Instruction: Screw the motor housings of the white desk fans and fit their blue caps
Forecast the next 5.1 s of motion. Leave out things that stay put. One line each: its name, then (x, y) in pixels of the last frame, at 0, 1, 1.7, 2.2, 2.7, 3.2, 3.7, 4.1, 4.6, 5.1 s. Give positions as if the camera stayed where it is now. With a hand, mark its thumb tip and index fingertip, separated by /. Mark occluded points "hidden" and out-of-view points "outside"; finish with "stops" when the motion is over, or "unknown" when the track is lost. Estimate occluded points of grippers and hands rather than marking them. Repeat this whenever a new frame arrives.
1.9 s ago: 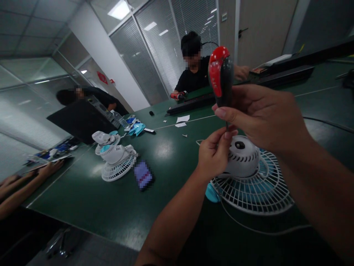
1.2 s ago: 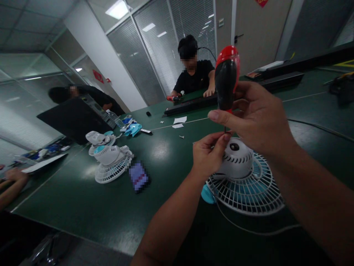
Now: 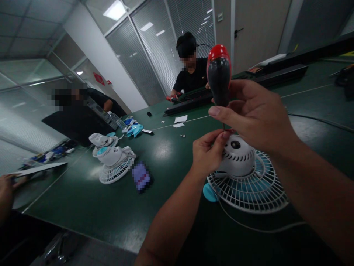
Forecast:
red and black screwdriver: (220, 80) (230, 76) (226, 78) (225, 78) (216, 82) (217, 82) (215, 85) (213, 85) (219, 81) (222, 82)
right hand: (209, 112)/(213, 90) (208, 108)/(234, 89) (219, 108)/(212, 95) (209, 113)/(221, 85) (212, 110)/(216, 92) (211, 110)/(206, 93) (206, 116)/(217, 90) (209, 113)/(215, 96) (213, 108)/(209, 97) (208, 113)/(218, 92)

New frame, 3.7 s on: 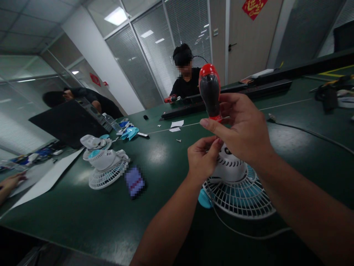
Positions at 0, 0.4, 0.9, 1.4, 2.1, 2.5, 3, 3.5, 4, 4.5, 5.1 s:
red and black screwdriver: (211, 95) (209, 95) (214, 92) (218, 93) (208, 94) (210, 94) (213, 93) (212, 92) (218, 92) (214, 91) (217, 92)
left hand: (224, 139)/(220, 141) (223, 138)/(223, 142) (220, 138)/(223, 140) (223, 140)/(222, 142) (217, 138)/(223, 138) (220, 139)/(221, 139) (225, 138)/(220, 140) (221, 138)/(225, 139) (224, 139)/(222, 141) (220, 138)/(226, 140) (224, 138)/(222, 141)
right hand: (202, 123)/(213, 100) (205, 120)/(211, 105) (209, 116)/(205, 106) (204, 120)/(214, 102) (211, 119)/(206, 106) (204, 120)/(203, 107) (204, 120)/(215, 103) (211, 119)/(207, 102) (204, 119)/(211, 102) (209, 119)/(210, 97) (204, 123)/(214, 99)

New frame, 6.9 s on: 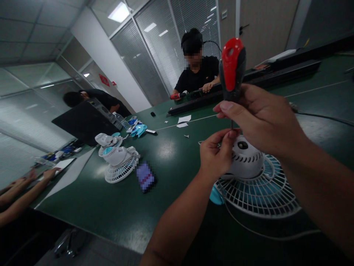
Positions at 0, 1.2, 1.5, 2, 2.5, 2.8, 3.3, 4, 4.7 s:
red and black screwdriver: (232, 76) (220, 81) (227, 80) (227, 79) (227, 77) (229, 78) (222, 81) (236, 76) (229, 77)
right hand: (223, 105)/(217, 100) (220, 108)/(213, 95) (212, 116)/(214, 100) (218, 111)/(227, 92) (221, 107)/(214, 97) (215, 110)/(227, 90) (226, 106)/(219, 95) (212, 115)/(222, 90) (226, 106)/(218, 101)

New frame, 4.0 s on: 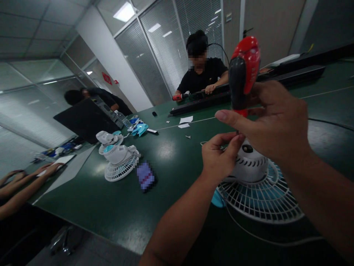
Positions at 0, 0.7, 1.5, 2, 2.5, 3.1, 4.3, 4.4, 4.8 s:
red and black screwdriver: (243, 78) (236, 79) (240, 78) (240, 79) (226, 82) (227, 83) (230, 80) stops
left hand: (243, 135)/(241, 138) (240, 134)/(243, 137) (238, 134)/(245, 137) (241, 134)/(240, 139) (237, 132)/(238, 137) (236, 135)/(237, 137) (241, 134)/(238, 136) (243, 134)/(238, 137) (246, 134)/(239, 137)
right hand: (216, 117)/(228, 92) (232, 108)/(223, 103) (226, 108)/(223, 107) (217, 116)/(234, 90) (222, 107)/(222, 108) (215, 116)/(225, 98) (220, 108)/(229, 99) (217, 111)/(230, 100) (220, 111)/(225, 109)

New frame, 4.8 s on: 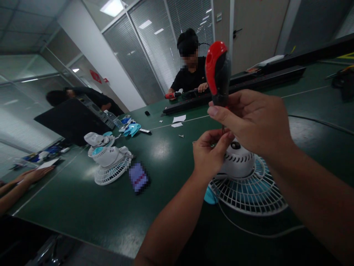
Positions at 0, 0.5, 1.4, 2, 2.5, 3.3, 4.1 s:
red and black screwdriver: (218, 78) (221, 77) (225, 75) (233, 75) (216, 79) (229, 75) (223, 76)

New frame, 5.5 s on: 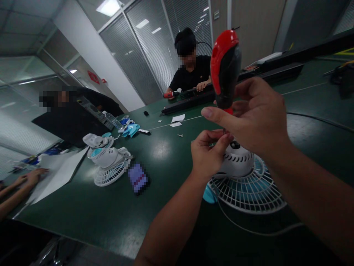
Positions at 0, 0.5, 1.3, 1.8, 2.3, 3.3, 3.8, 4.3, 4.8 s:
red and black screwdriver: (225, 73) (223, 74) (218, 75) (223, 73) (223, 74) (228, 72) (216, 77) (223, 75) (216, 76)
left hand: (233, 134)/(224, 140) (227, 134)/(235, 134) (233, 132)/(226, 137) (232, 132)/(228, 137) (234, 133)/(224, 140) (235, 134)/(223, 141) (225, 130)/(231, 132) (231, 132)/(226, 137) (225, 131)/(233, 134)
right hand: (203, 111)/(222, 97) (217, 109)/(212, 107) (213, 110)/(216, 103) (206, 111)/(210, 104) (211, 111)/(221, 89) (205, 109)/(231, 89) (213, 109)/(213, 87) (205, 112)/(215, 89) (215, 104)/(208, 89)

